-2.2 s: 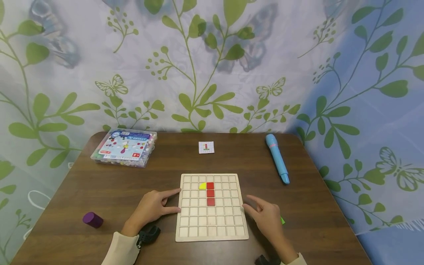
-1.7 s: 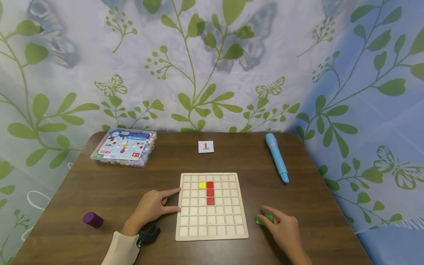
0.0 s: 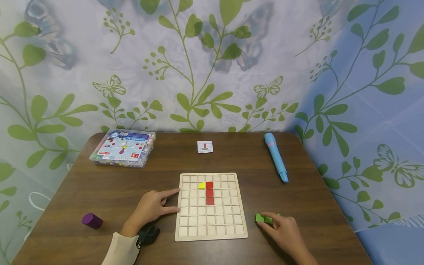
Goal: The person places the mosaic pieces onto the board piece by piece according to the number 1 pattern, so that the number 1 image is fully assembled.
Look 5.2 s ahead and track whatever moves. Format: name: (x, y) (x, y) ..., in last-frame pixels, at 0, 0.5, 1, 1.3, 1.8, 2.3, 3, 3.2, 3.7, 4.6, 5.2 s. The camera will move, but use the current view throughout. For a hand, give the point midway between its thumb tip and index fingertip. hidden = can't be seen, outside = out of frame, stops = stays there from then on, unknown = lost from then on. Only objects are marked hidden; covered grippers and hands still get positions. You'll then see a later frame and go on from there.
green square mosaic tile: (260, 218) (248, 205) (225, 202) (213, 204) (204, 208) (202, 210) stops
right hand: (262, 220) (250, 208) (227, 206) (215, 207) (206, 211) (204, 213) (204, 212) (204, 212) (203, 212) (216, 208) (266, 216)

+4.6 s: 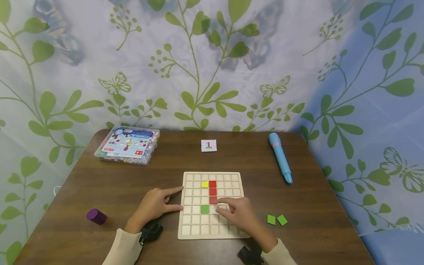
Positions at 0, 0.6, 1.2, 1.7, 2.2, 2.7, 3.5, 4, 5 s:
green square mosaic tile: (271, 219) (271, 219) (271, 219) (271, 219) (268, 212) (254, 201) (223, 204) (216, 207) (213, 209)
right hand: (219, 208) (269, 217) (277, 221) (276, 222) (274, 215) (259, 204) (228, 208) (220, 209) (217, 211)

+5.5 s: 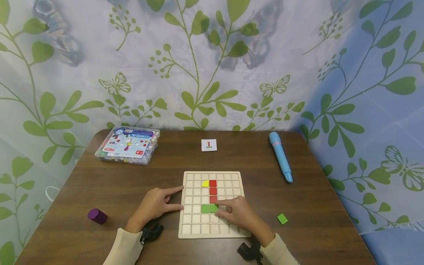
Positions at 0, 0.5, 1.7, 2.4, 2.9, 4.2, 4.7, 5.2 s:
green square mosaic tile: (282, 219) (282, 219) (282, 219) (282, 219) (282, 218) (266, 206) (246, 203) (235, 202)
right hand: (217, 210) (218, 210) (276, 213) (286, 219) (285, 220) (269, 207) (248, 205) (237, 205)

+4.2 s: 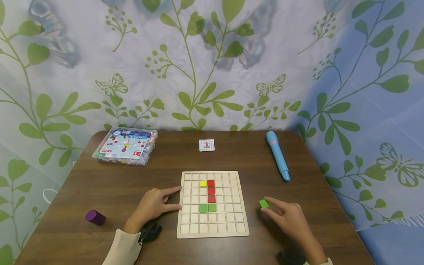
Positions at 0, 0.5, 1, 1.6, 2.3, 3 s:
green square mosaic tile: (264, 204) (243, 202) (233, 201) (223, 206) stops
right hand: (266, 206) (246, 204) (235, 204) (224, 208) stops

